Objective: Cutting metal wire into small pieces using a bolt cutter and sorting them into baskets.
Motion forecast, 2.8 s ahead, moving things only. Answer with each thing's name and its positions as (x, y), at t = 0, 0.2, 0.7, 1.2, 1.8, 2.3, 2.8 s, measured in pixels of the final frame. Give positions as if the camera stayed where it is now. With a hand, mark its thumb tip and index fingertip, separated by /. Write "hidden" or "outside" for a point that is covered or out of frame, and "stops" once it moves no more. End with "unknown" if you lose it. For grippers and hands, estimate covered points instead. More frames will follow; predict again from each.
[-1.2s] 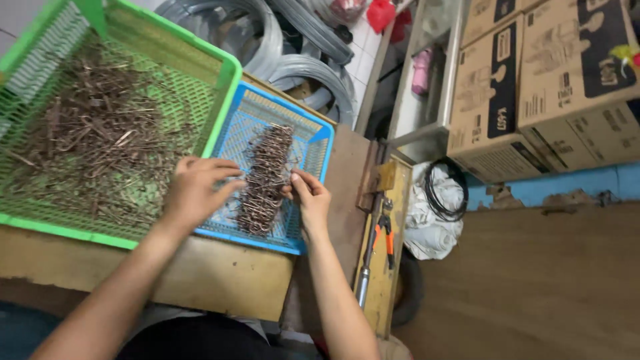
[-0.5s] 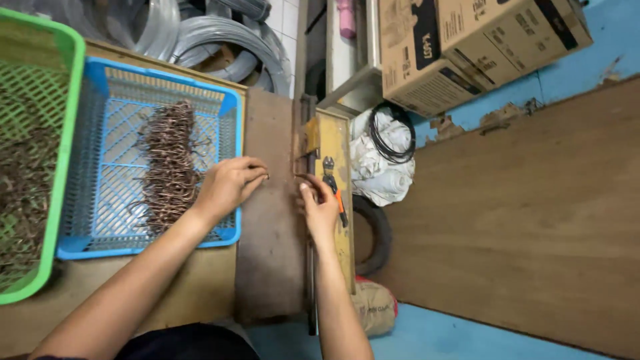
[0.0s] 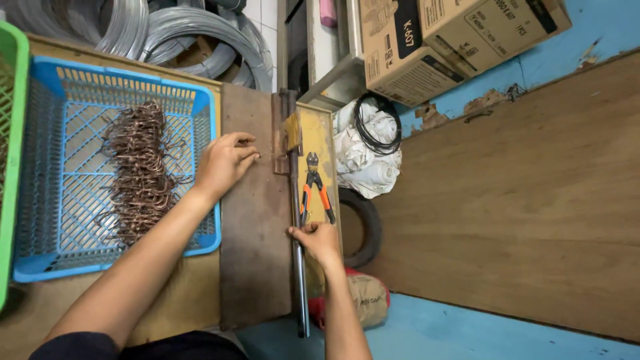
long metal cutter lever: (297, 226) (299, 227) (314, 232) (305, 234) (302, 229) (300, 223) (299, 221)
small copper wire piece: (259, 155) (263, 147) (278, 150) (279, 147) (282, 149) stops
left hand: (255, 157)/(258, 154) (257, 148)/(258, 147) (266, 152)/(268, 150) (273, 147)/(275, 147) (279, 150)/(277, 153) (278, 150)/(279, 150) (282, 146)/(284, 146)
right hand: (291, 230)/(300, 233) (296, 230)/(302, 232) (309, 226)/(316, 230) (299, 229)/(308, 232) (294, 223)/(287, 233) (302, 196)/(291, 230) (304, 198)/(295, 230)

